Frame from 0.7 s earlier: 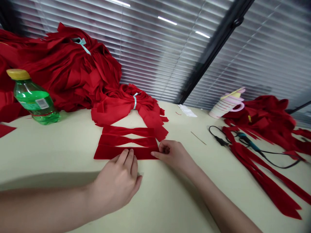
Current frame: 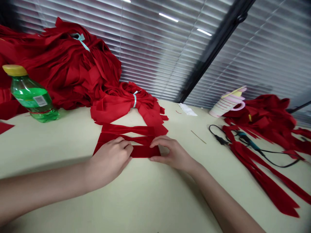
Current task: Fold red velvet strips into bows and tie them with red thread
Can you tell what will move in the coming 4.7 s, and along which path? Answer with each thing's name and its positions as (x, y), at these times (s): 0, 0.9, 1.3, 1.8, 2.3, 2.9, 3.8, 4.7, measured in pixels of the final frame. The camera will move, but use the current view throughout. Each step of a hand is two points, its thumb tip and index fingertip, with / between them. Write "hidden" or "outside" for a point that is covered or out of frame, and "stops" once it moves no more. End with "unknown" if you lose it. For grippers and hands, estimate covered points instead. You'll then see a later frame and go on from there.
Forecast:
right hand: (151, 159)/(151, 150) (152, 159)/(153, 152) (152, 159)/(153, 152) (149, 155)/(149, 147) (137, 157)/(133, 158) (138, 158)/(134, 158) (144, 157)/(140, 157) (143, 156)/(139, 158)

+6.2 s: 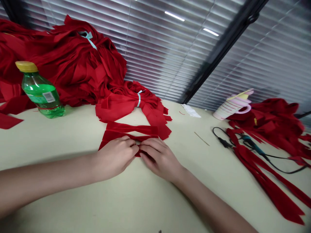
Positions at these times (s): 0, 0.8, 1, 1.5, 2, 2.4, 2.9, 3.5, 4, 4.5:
left hand: (134, 153)/(135, 155) (137, 155)/(137, 153) (137, 155)/(137, 152) (135, 155)/(134, 154) (135, 152)/(134, 155) (134, 153)/(132, 158) (133, 156)/(131, 161) (131, 170)/(134, 160) (134, 169)/(136, 158) (136, 171)/(135, 158)
right hand: (143, 153)/(139, 151) (142, 153)/(138, 155) (142, 153)/(138, 154) (140, 156)/(137, 142) (139, 156)/(136, 143) (139, 156)/(137, 143) (160, 145)/(158, 148) (163, 152)/(160, 156) stops

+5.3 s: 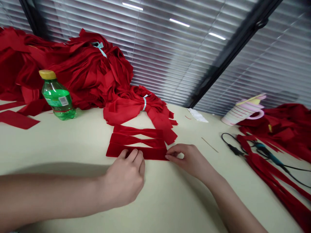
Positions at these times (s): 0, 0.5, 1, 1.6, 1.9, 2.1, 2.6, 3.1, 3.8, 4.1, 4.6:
left hand: (143, 174)/(141, 160) (143, 173)/(141, 161) (136, 171)/(140, 162) (128, 173)/(143, 158) (137, 154)/(144, 158) (140, 152)/(141, 158) (141, 154)/(142, 154) (142, 155)/(142, 153) (141, 157)/(142, 155) (140, 156)/(141, 156) (139, 156)/(141, 155)
right hand: (169, 155)/(167, 159) (168, 154)/(168, 158) (146, 154)/(144, 161) (144, 153)/(140, 159) (144, 153)/(139, 156) (144, 153)/(139, 157) (145, 154)/(142, 156) (146, 156)/(146, 151) (144, 153)/(143, 156) (143, 154)/(142, 156) (145, 153)/(145, 157)

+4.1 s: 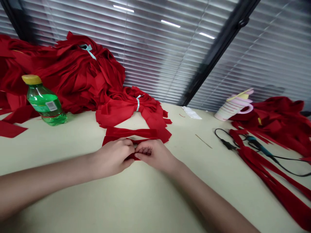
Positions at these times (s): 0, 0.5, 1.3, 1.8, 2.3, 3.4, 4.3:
green plastic bottle with yellow cap: (45, 102) (45, 102) (45, 102) (45, 102) (45, 102) hidden (58, 112)
folded red velvet strip: (133, 156) (133, 156) (135, 157) (134, 156) (135, 157) (109, 152) (109, 152)
right hand: (137, 155)/(135, 158) (139, 155)/(138, 159) (136, 154)/(134, 159) (137, 155)/(133, 158) (138, 155)/(135, 158) (44, 131)/(39, 105) (81, 129)/(88, 147)

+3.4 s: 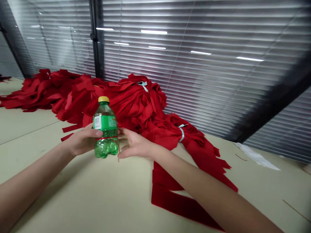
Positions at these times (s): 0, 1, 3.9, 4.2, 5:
green plastic bottle with yellow cap: hidden (107, 130) (118, 138) stops
right hand: (117, 159)/(112, 131) (156, 170)/(160, 193) unknown

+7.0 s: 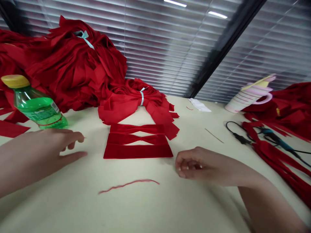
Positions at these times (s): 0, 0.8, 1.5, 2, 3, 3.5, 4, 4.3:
left hand: (85, 148)/(85, 143) (141, 151)/(138, 158) (136, 150)/(134, 159) (138, 151)/(137, 158) (134, 151)/(134, 159) (135, 149)/(136, 157) (138, 149)/(138, 154) (139, 149)/(139, 154)
right hand: (180, 173)/(183, 176) (145, 152)/(141, 157) (144, 153)/(139, 156) (143, 154)/(139, 156) (143, 153)/(141, 156) (144, 151)/(142, 156) (143, 150)/(144, 155) (143, 152)/(144, 155)

